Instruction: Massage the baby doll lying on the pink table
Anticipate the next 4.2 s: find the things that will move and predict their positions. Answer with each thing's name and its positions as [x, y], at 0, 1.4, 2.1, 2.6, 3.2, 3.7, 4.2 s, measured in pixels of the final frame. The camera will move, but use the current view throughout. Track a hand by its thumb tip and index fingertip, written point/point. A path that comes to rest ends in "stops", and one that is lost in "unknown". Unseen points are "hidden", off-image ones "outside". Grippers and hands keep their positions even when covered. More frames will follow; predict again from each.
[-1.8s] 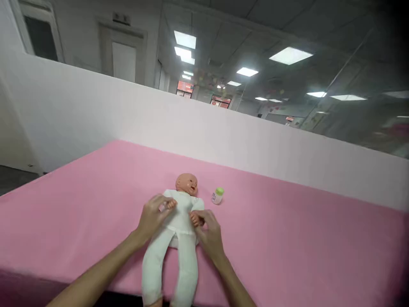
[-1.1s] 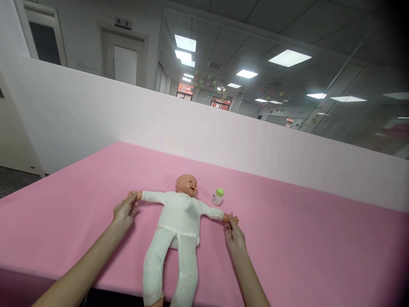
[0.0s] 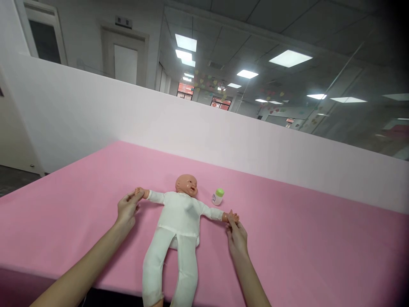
left hand: [144, 191]/[140, 192] [138, 193]/[134, 194] [171, 204]/[171, 204] [137, 196]/[129, 203] [154, 184]/[152, 179] [203, 183]/[210, 190] [203, 180]/[212, 187]
right hand: [229, 214]/[229, 217] [231, 215]/[231, 219] [206, 217]/[208, 212] [227, 214]/[230, 220] [233, 200]/[232, 197] [220, 200]/[220, 190] [219, 197]/[220, 188]

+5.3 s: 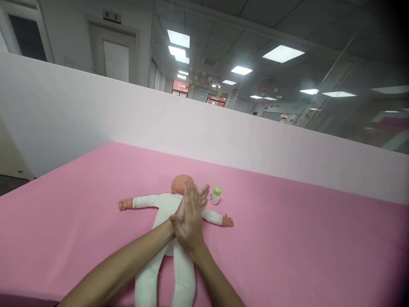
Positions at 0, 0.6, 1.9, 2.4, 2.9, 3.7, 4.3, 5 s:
left hand: [188, 179]/[203, 177] [178, 206]/[173, 188] [165, 210]/[159, 199] [159, 203]/[153, 191] [168, 213]/[165, 199] [124, 209]/[121, 208] [132, 196]/[128, 202] [141, 185]/[141, 185]
right hand: [172, 209]/[187, 183] [183, 207]/[189, 196] [191, 214]/[196, 205] [200, 210]/[205, 201] [189, 215]/[192, 203] [226, 217]/[227, 224] [226, 214]/[226, 219] [222, 203]/[220, 201]

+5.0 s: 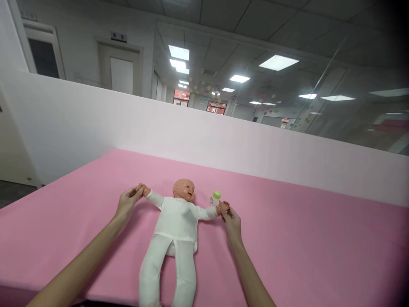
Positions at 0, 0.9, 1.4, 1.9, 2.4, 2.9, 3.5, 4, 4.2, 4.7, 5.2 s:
left hand: [144, 189]/[144, 189] [170, 181]/[165, 186] [147, 228]/[152, 230] [163, 183]/[163, 181] [169, 184]/[165, 188] [147, 221]/[149, 224] [164, 182]/[165, 181] [168, 184]/[163, 189] [154, 184]/[155, 182] [146, 240]/[154, 239] [168, 182]/[165, 186]
right hand: [221, 206]/[220, 204] [198, 188]/[197, 193] [209, 235]/[201, 236] [206, 188]/[203, 188] [197, 189]/[197, 196] [210, 229]/[201, 227] [204, 189]/[202, 187] [195, 188]/[195, 195] [200, 195]/[198, 192] [205, 248]/[199, 244] [195, 187]/[196, 194]

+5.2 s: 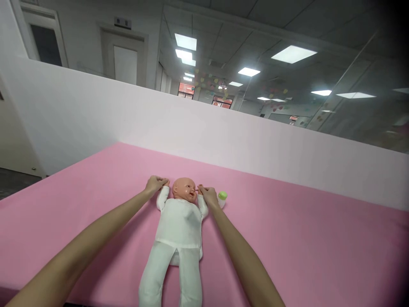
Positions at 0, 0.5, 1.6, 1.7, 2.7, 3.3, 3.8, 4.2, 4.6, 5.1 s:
left hand: [171, 180]/[168, 184] [157, 188]/[158, 183] [171, 185]/[166, 189] [171, 185]/[165, 189] [146, 226]/[153, 221] [132, 202]/[130, 203] [146, 208]/[151, 204] [157, 207]/[163, 209] [157, 204]/[164, 205] [161, 200]/[165, 205]
right hand: [200, 186]/[201, 194] [209, 201]/[207, 198] [197, 189]/[201, 199] [197, 190]/[199, 199] [214, 236]/[213, 228] [230, 224]/[232, 227] [209, 226]/[203, 217] [204, 218]/[196, 211] [203, 212]/[196, 207] [201, 212]/[196, 205]

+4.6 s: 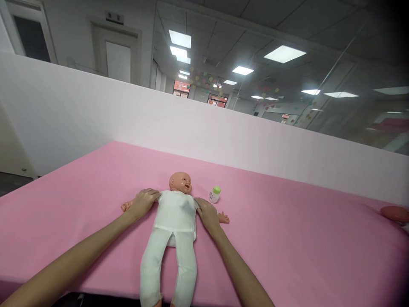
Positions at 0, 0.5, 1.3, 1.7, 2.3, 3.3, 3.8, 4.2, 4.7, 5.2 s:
left hand: [154, 199]/[161, 200] [158, 195]/[162, 200] [206, 181]/[211, 186] [206, 179]/[216, 185] [175, 182]/[190, 176] [174, 202]/[184, 193] [184, 209]/[181, 194] [173, 204]/[166, 192] [183, 213]/[180, 195] [178, 198]/[170, 188]
right hand: [198, 205]/[192, 201] [197, 205]/[192, 199] [215, 195]/[215, 188] [208, 196]/[213, 184] [167, 208]/[179, 181] [176, 212]/[178, 195] [176, 210]/[175, 194] [187, 207]/[191, 197] [176, 211]/[175, 195] [183, 202]/[189, 193]

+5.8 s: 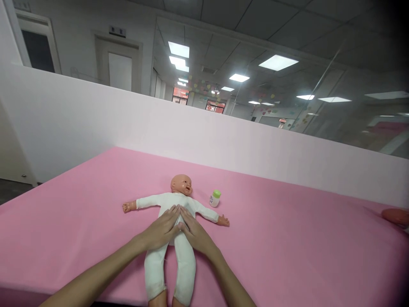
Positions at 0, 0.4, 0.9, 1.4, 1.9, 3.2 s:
left hand: [181, 226]/[182, 208] [184, 206]/[177, 195] [171, 216]/[167, 202] [185, 214]/[181, 199] [181, 208]/[172, 195] [171, 208]/[167, 195]
right hand: [180, 222]/[179, 207] [181, 209]/[186, 198] [187, 218]/[191, 207] [178, 212]/[179, 199] [186, 211]/[191, 202] [187, 210]/[192, 201]

